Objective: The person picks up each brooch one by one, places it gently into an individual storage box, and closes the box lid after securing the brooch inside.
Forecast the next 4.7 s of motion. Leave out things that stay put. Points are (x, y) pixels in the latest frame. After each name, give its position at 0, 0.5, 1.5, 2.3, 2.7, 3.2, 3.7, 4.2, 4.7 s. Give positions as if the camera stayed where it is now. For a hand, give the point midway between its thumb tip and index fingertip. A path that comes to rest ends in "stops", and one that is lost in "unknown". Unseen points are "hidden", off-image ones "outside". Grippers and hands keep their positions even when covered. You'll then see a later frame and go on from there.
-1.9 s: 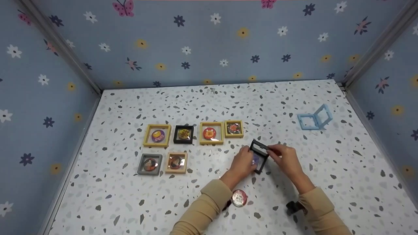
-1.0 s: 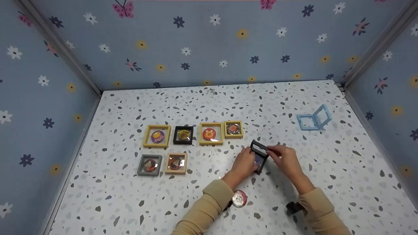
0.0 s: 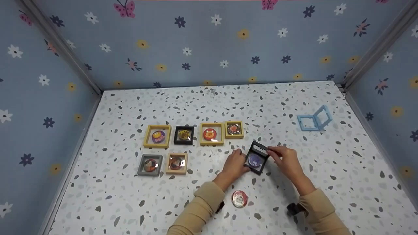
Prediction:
black hinged display box: (257, 158) (255, 160) (255, 160) (255, 160) (255, 160) (256, 161) (256, 161) (253, 163) (246, 164)
round purple brooch: (255, 161) (255, 161) (255, 160) (255, 160) (255, 161) (255, 161) (256, 161) (253, 163) (246, 164)
right hand: (263, 147) (259, 153) (252, 168) (252, 169) (253, 169) (270, 149) (291, 125) (306, 114) (321, 110)

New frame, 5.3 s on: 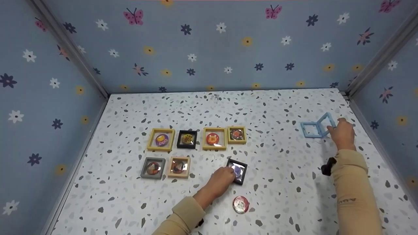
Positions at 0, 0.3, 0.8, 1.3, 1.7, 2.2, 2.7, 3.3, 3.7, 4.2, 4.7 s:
black hinged display box: (236, 172) (232, 173) (227, 175) (221, 174) (216, 171) (211, 167) stops
round purple brooch: (236, 172) (232, 173) (227, 175) (221, 174) (215, 171) (210, 168) stops
light blue hinged display box: (318, 127) (318, 127) (318, 127) (316, 130) (310, 135) (298, 141) (285, 152) (273, 162) (266, 167) (262, 170) (260, 173)
left hand: (227, 174) (224, 176) (218, 178) (213, 177) (207, 175) (203, 170) (201, 167) (213, 171) (227, 182) (238, 204) (240, 207)
right hand: (329, 120) (328, 121) (329, 123) (327, 126) (323, 129) (309, 134) (295, 143) (282, 153) (276, 158) (271, 162) (269, 164)

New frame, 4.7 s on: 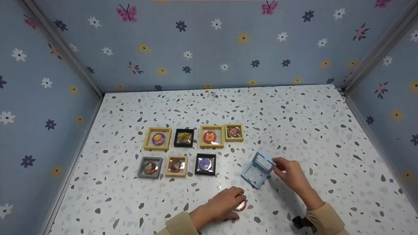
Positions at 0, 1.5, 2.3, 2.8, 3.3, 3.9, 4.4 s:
round red and green brooch: (239, 203) (242, 194) (252, 175) stops
left hand: (238, 205) (240, 191) (250, 172) (252, 169) (252, 169) (247, 173) (242, 174)

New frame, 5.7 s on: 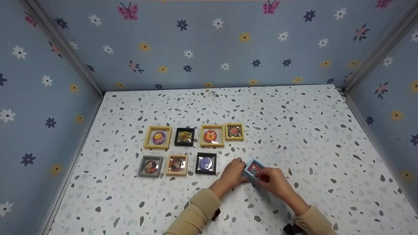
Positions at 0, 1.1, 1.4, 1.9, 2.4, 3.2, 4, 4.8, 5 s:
right hand: (252, 176) (249, 179) (249, 178) (249, 178) (252, 173) (257, 163) (254, 167) (247, 176) (247, 177)

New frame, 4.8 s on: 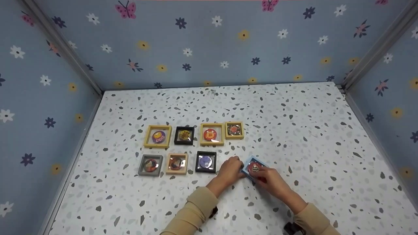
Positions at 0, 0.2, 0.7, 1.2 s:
left hand: (240, 169) (240, 169) (239, 169) (231, 164)

